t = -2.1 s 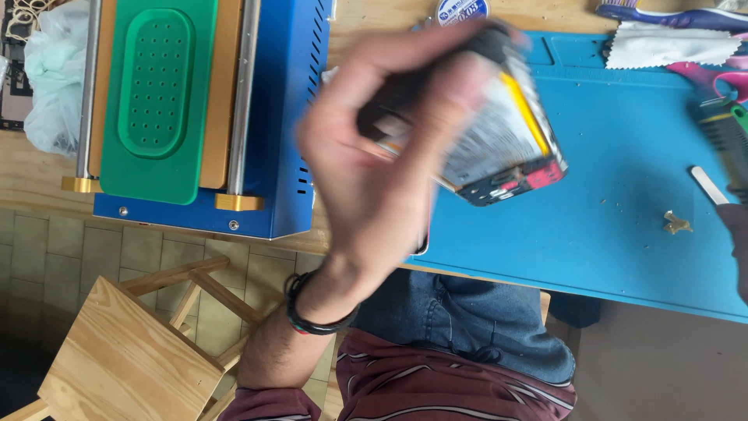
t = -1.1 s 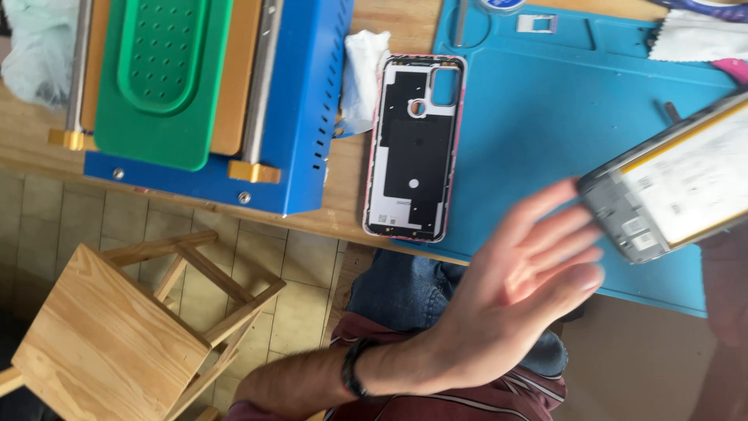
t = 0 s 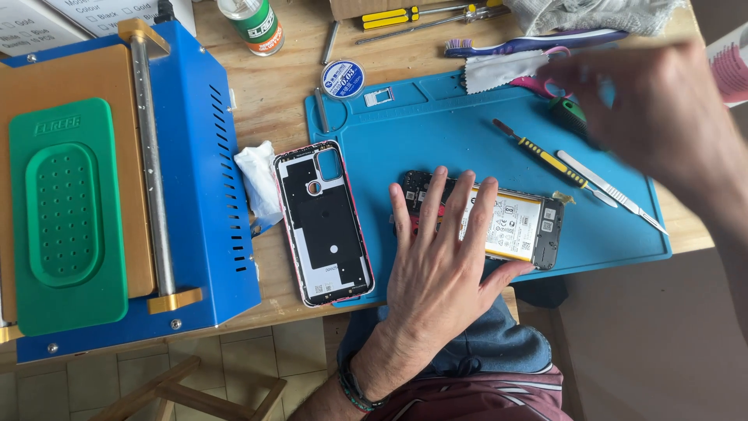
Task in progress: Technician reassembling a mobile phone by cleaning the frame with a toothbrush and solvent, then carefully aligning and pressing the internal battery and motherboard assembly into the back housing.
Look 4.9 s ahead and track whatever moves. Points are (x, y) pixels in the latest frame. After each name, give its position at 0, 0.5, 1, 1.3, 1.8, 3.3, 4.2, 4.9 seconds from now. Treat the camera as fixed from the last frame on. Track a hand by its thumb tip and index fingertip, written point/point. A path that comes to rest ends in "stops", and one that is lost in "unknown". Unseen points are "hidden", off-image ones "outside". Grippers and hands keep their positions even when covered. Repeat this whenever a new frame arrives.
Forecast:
opened phone with exposed battery: (482, 220) (484, 223) (484, 223) (484, 223) (484, 223) (484, 223) (484, 223) (516, 234)
purple and white toothbrush: (535, 43) outside (551, 193) (628, 230) (720, 281) (555, 252) (684, 284) (704, 244)
spray bottle with pink label: (729, 68) (729, 68) (729, 68) outside outside (717, 121) (697, 135) (697, 135)
left hand: (536, 268)/(491, 184) (515, 252)/(498, 202) (588, 226)/(618, 228) (653, 267)/(691, 250) (732, 309)/(695, 349) (550, 288)/(590, 329) (639, 332)/(624, 340) (529, 265)/(549, 210)
right hand: (557, 88)/(541, 78) (629, 24)/outside unknown

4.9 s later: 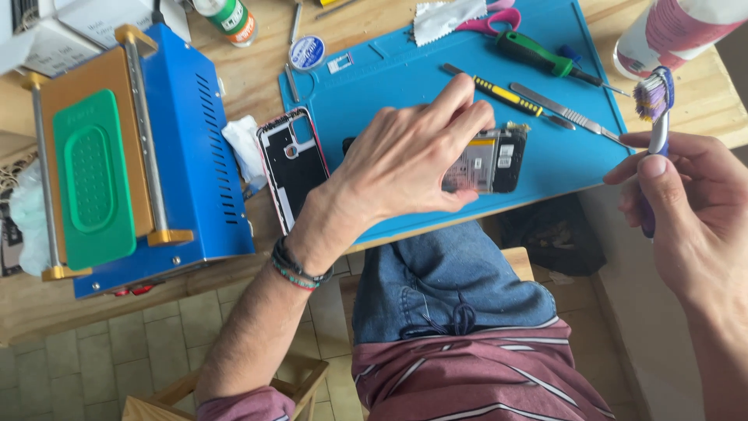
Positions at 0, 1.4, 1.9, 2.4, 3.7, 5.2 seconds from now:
opened phone with exposed battery: (450, 161) (411, 114) (429, 125) (448, 130) (353, 125) (338, 114)
purple and white toothbrush: (657, 152) (505, 69) (448, 129) (608, 104) (531, 161) (466, 149)
left hand: (475, 194)/(468, 131) (411, 125)/(415, 99) (421, 132)/(419, 122) (463, 141)/(440, 116) (391, 112)/(376, 123) (371, 100)/(360, 97)
right hand: (647, 151)/(627, 141) (442, 119)/(447, 95) (440, 128)/(450, 102) (530, 164)/(537, 50) (535, 174)/(530, 144) (495, 171)/(482, 138)

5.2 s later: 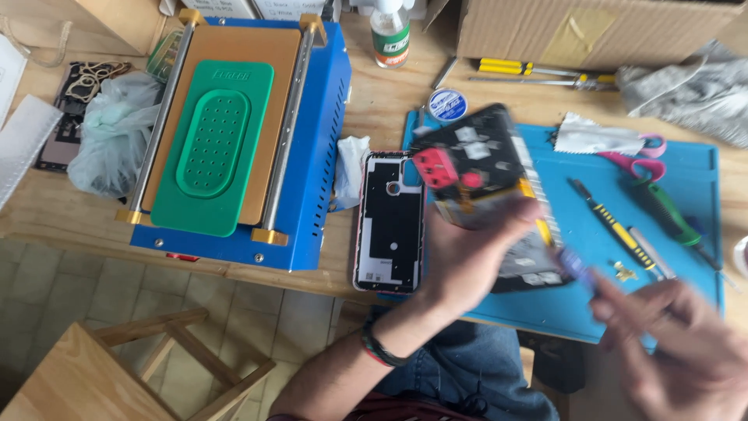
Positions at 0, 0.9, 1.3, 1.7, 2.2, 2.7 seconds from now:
opened phone with exposed battery: (491, 196) (497, 198) (538, 235) (505, 217) (460, 177) (511, 211)
purple and white toothbrush: (584, 276) (588, 282) (599, 202) (562, 237) (630, 325) (574, 199)
left hand: (539, 205)/(525, 193) (541, 207)/(525, 197) (592, 261)/(578, 243) (556, 244)/(540, 219) (484, 192)/(457, 165) (566, 238)/(544, 241)
right hand: (608, 313)/(609, 277) (597, 308)/(607, 281) (614, 216)/(623, 193) (577, 250)/(586, 228) (647, 346)/(645, 312) (589, 209)/(599, 189)

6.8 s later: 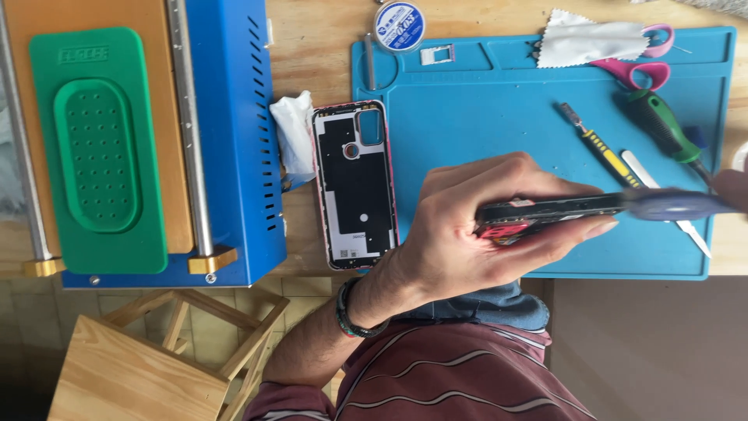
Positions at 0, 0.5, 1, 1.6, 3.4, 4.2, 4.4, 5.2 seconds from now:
opened phone with exposed battery: (549, 213) (514, 216) (544, 215) (532, 212) (588, 212) (496, 166) (478, 156) (485, 158)
purple and white toothbrush: hidden (546, 207) (654, 224) (613, 212) hidden (709, 260) (667, 276) (582, 197)
left hand: (598, 227)/(586, 198) (578, 224)/(556, 192) (598, 225)/(582, 193) (593, 223)/(578, 192) (636, 250)/(616, 191) (439, 176)/(441, 116) (485, 147)/(476, 119) (532, 158)/(510, 152)

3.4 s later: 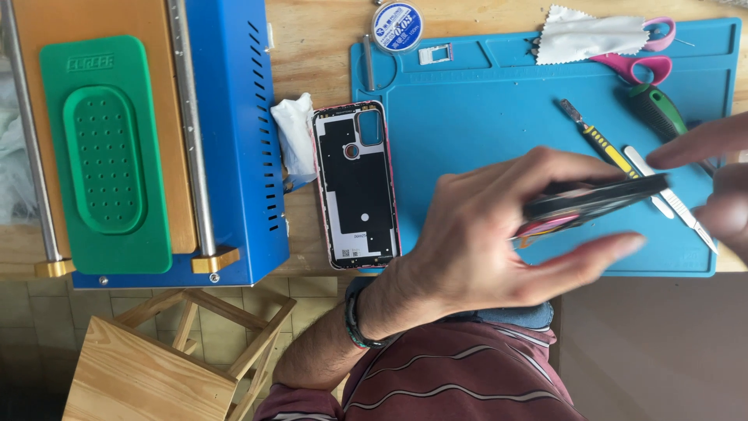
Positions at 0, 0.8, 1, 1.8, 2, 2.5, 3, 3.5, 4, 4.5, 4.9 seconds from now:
opened phone with exposed battery: (584, 203) (494, 161) (475, 150) (482, 153) (421, 136) (467, 159) (416, 136) (457, 148) (452, 147) (435, 158) (449, 175)
purple and white toothbrush: hidden (711, 251) (668, 268) (581, 190) (578, 216) (563, 197) (613, 230) (647, 270) (602, 294) (626, 316) (645, 334)
left hand: (633, 240)/(613, 182) (437, 171)/(438, 112) (482, 141)/(473, 114) (529, 151)/(507, 146) (478, 140)/(457, 124) (485, 152)/(454, 135) (440, 130)/(416, 110) (524, 147)/(493, 163) (531, 151)/(497, 168) (472, 166)/(461, 156) (501, 197)/(472, 167)
right hand: (685, 207)/(660, 158) (575, 230)/(629, 229) (540, 269)/(595, 213) (599, 202)/(589, 177) (602, 225)/(590, 200) (577, 204)/(575, 181) (649, 251)/(631, 210) (581, 182)/(561, 166) (592, 208)/(575, 186) (658, 190)/(640, 179) (619, 236)/(597, 223)

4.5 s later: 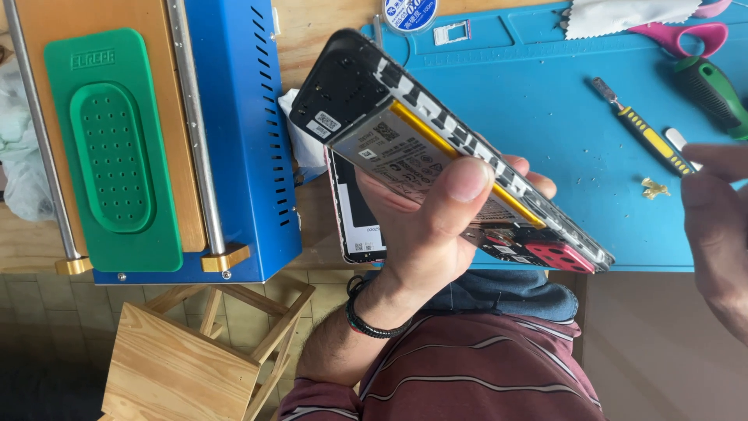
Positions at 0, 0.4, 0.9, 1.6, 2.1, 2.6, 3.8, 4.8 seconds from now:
opened phone with exposed battery: (444, 158) (458, 177) (457, 183) (470, 171) (473, 162) (457, 154) (535, 202) (479, 195)
purple and white toothbrush: (655, 328) (677, 349) (707, 377) (712, 360) (650, 322) (727, 212) (644, 147) (615, 219)
left hand: (483, 168)/(473, 154) (515, 203)/(485, 167) (539, 208)/(446, 149) (543, 187)/(515, 173) (554, 176)/(524, 178) (493, 155)/(488, 144) (583, 201)/(576, 167) (574, 227)/(569, 180)
right hand: (699, 182)/(678, 168) (651, 237)/(626, 220) (608, 241)/(582, 239) (636, 263)/(601, 199) (612, 232)/(617, 188) (714, 198)/(661, 182) (658, 164)/(644, 180) (660, 214)/(636, 283)

